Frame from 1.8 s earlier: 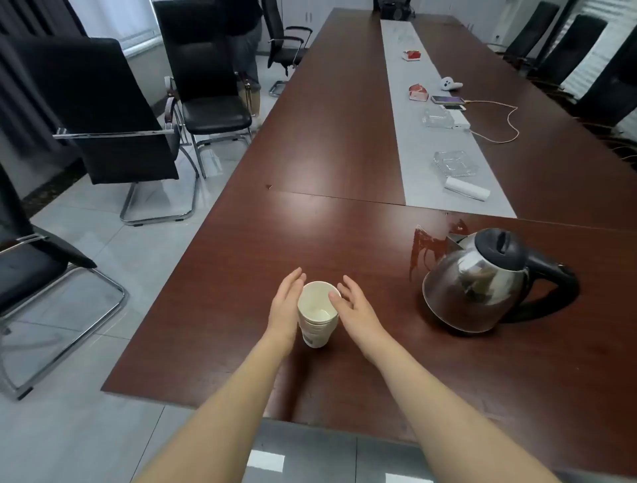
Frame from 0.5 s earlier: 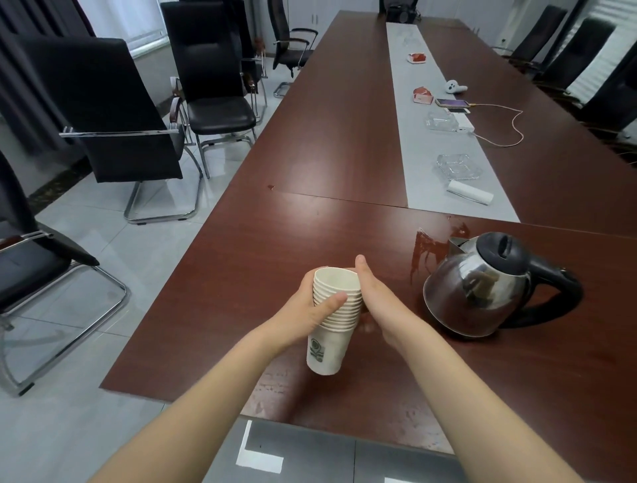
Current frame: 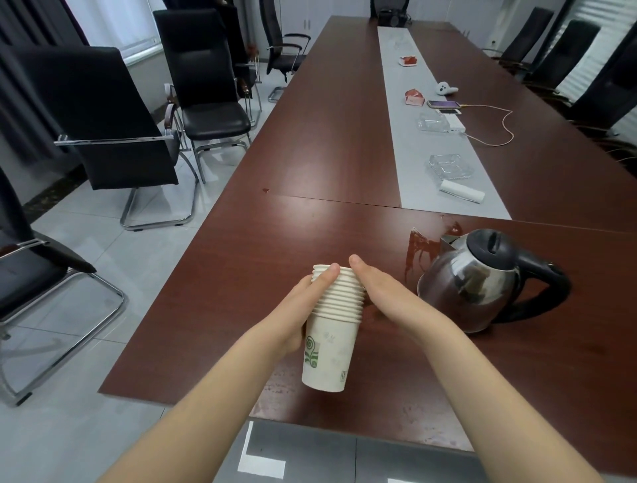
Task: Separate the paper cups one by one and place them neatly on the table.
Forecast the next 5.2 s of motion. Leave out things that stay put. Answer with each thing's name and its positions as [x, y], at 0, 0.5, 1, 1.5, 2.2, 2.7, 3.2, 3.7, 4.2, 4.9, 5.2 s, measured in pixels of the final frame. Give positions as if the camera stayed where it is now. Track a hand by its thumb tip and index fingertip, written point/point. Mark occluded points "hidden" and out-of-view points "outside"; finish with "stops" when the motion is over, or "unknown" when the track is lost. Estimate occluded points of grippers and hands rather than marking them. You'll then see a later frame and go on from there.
stack of white paper cups: [332, 328] [336, 341] [336, 347] [337, 366] [224, 357] [131, 338] [124, 334] [119, 350] [126, 351] [167, 346] [186, 351]
white paper cup: hidden hidden hidden [355, 286] [248, 277] [181, 266] [179, 285] [186, 307] [181, 305] stops
left hand: [347, 266]/[356, 283] [344, 275]/[363, 303] [347, 283]/[361, 313] [351, 298]/[370, 320] [243, 291]/[265, 311] [148, 279]/[168, 293] [127, 279]/[159, 304] [125, 293]/[151, 319] [127, 290]/[166, 313] [181, 283]/[205, 313] [200, 287]/[223, 313]
right hand: [348, 254]/[335, 284] [348, 275]/[349, 283] [350, 276]/[353, 287] [359, 263]/[364, 276] [259, 249]/[258, 257] [195, 244]/[217, 238] [174, 285]/[206, 258] [178, 323]/[206, 288] [187, 296]/[209, 275] [185, 291]/[184, 299] [204, 292]/[200, 301]

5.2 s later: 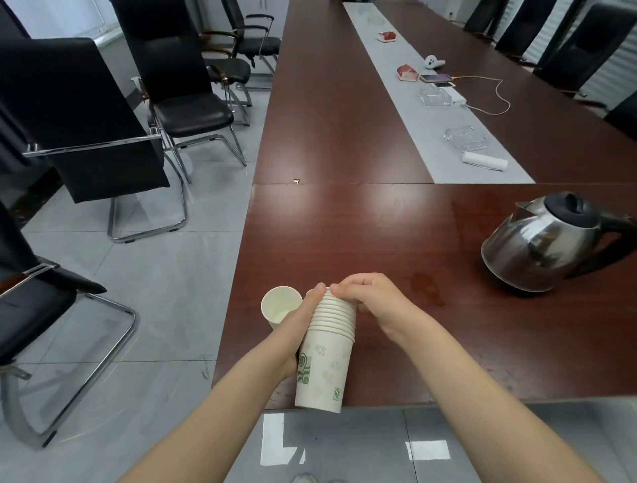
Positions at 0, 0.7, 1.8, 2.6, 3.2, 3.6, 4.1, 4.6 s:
stack of white paper cups: [325, 352] [326, 348] [310, 385] [309, 389] [334, 370] [352, 366] [363, 365] [372, 372]
left hand: [328, 284]/[346, 308] [333, 283]/[350, 312] [304, 314]/[331, 351] [307, 319]/[330, 349] [329, 301]/[357, 330] [357, 297]/[371, 325] [369, 304]/[381, 328] [384, 308]/[393, 336]
right hand: [328, 289]/[335, 298] [328, 281]/[335, 296] [335, 332]/[343, 289] [334, 329]/[339, 285] [343, 299]/[338, 290] [355, 306]/[355, 313] [367, 302]/[371, 312] [381, 286]/[382, 293]

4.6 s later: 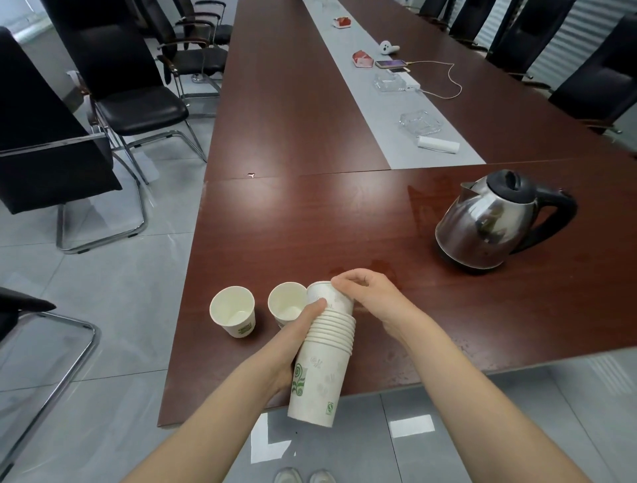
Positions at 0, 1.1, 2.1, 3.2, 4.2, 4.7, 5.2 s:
stack of white paper cups: [322, 367] [299, 361] [314, 361] [359, 347] [361, 356] [358, 356] [353, 357]
white paper cup: [330, 297] [349, 294] [346, 305] [347, 293] stops
white paper cup: hidden hidden hidden hidden [398, 271] [406, 293] [407, 313]
left hand: [330, 300]/[345, 327] [297, 298]/[319, 329] [313, 297]/[334, 328] [359, 288]/[370, 310] [369, 292]/[379, 320] [366, 294]/[378, 323] [360, 293]/[370, 322]
right hand: [329, 278]/[331, 285] [343, 298]/[355, 267] [342, 308]/[356, 273] [363, 286]/[367, 296] [410, 251]/[409, 243] [398, 300]/[406, 266] [409, 302]/[409, 283]

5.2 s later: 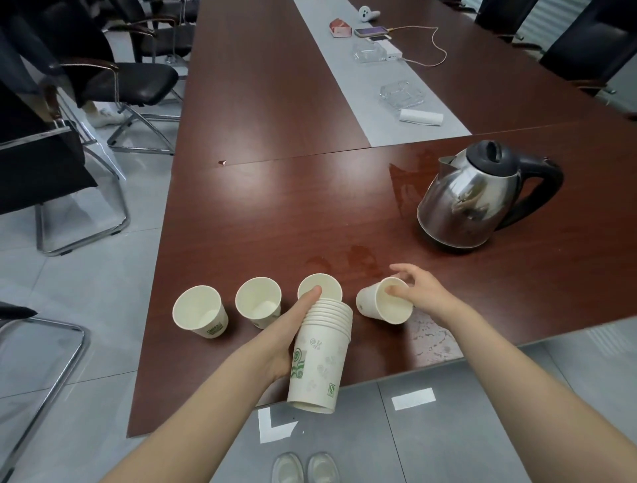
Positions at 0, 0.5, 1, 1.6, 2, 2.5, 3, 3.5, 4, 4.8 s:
stack of white paper cups: [320, 356] [317, 356] [326, 343] [328, 345] [344, 358] [357, 343] [355, 336] [347, 338] [348, 330] [248, 315]
white paper cup: [384, 301] [372, 291] stops
white paper cup: hidden hidden hidden hidden [363, 281] [410, 263] [431, 275] [431, 286] stops
left hand: [326, 287]/[340, 316] [321, 289]/[338, 320] [320, 271]/[350, 307] [341, 284]/[354, 313] [363, 292]/[375, 316] [372, 280]/[383, 311] [361, 273]/[373, 302] [350, 274]/[364, 303] [355, 266]/[364, 293] [246, 255]/[265, 284]
right hand: [386, 290]/[387, 269] [383, 272]/[380, 267] [335, 289]/[336, 298] [344, 277]/[347, 289] [366, 261]/[353, 279] [425, 240]/[411, 239] [423, 286]/[436, 254] [424, 303]/[430, 268] [421, 253]/[418, 230] [258, 260]/[255, 263]

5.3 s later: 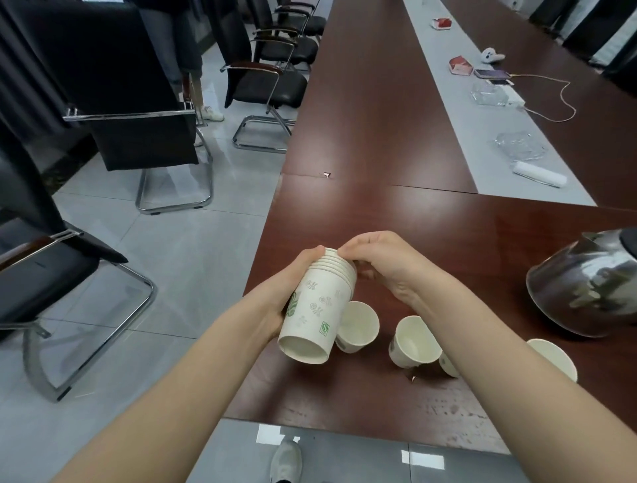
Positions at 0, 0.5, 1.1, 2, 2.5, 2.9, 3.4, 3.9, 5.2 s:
stack of white paper cups: [317, 306] [296, 282] [277, 279] [238, 289] [241, 302] [251, 297] [296, 295] [325, 304] [309, 300]
white paper cup: hidden hidden [305, 219] [300, 272] [300, 272] [301, 267] stops
left hand: [330, 250]/[341, 283] [310, 224]/[326, 256] [296, 222]/[309, 250] [238, 237]/[269, 269] [244, 250]/[273, 283] [255, 245]/[280, 278] [302, 237]/[320, 275] [337, 250]/[350, 285] [318, 244]/[336, 282]
right hand: [334, 255]/[337, 258] [320, 228]/[320, 236] [314, 205]/[308, 221] [295, 284]/[306, 251] [297, 288]/[302, 250] [299, 259]/[309, 235] [317, 252]/[316, 255] [346, 256]/[346, 262] [356, 260]/[368, 240]

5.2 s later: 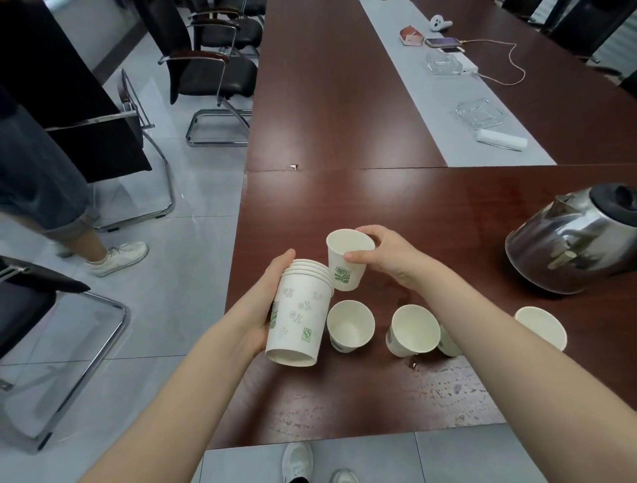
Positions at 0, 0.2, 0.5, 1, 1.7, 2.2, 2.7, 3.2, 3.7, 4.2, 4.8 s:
stack of white paper cups: [300, 313] [296, 312] [289, 316] [299, 316] [339, 308] [371, 310] [376, 306] [374, 320] [376, 317] [383, 325] [383, 321]
white paper cup: [349, 259] [342, 269] [341, 271] [340, 274] [339, 270] stops
white paper cup: hidden hidden hidden hidden hidden hidden hidden hidden hidden [413, 268] [412, 254]
left hand: [300, 251]/[326, 289] [297, 252]/[318, 286] [287, 256]/[309, 286] [301, 255]/[314, 279] [335, 246]/[363, 284] [374, 256]/[385, 287] [385, 260]/[387, 282] [399, 263]/[401, 291] [400, 270]/[398, 292] [404, 280]/[408, 297] [395, 272]/[403, 287]
right hand: [342, 258]/[350, 234] [334, 273]/[344, 243] [334, 283]/[342, 249] [337, 290]/[340, 253] [353, 257]/[353, 266] [388, 254]/[390, 269] [394, 252]/[392, 268] [392, 267]/[396, 279] [401, 265]/[402, 275] [419, 250]/[417, 258] [426, 228]/[409, 246]

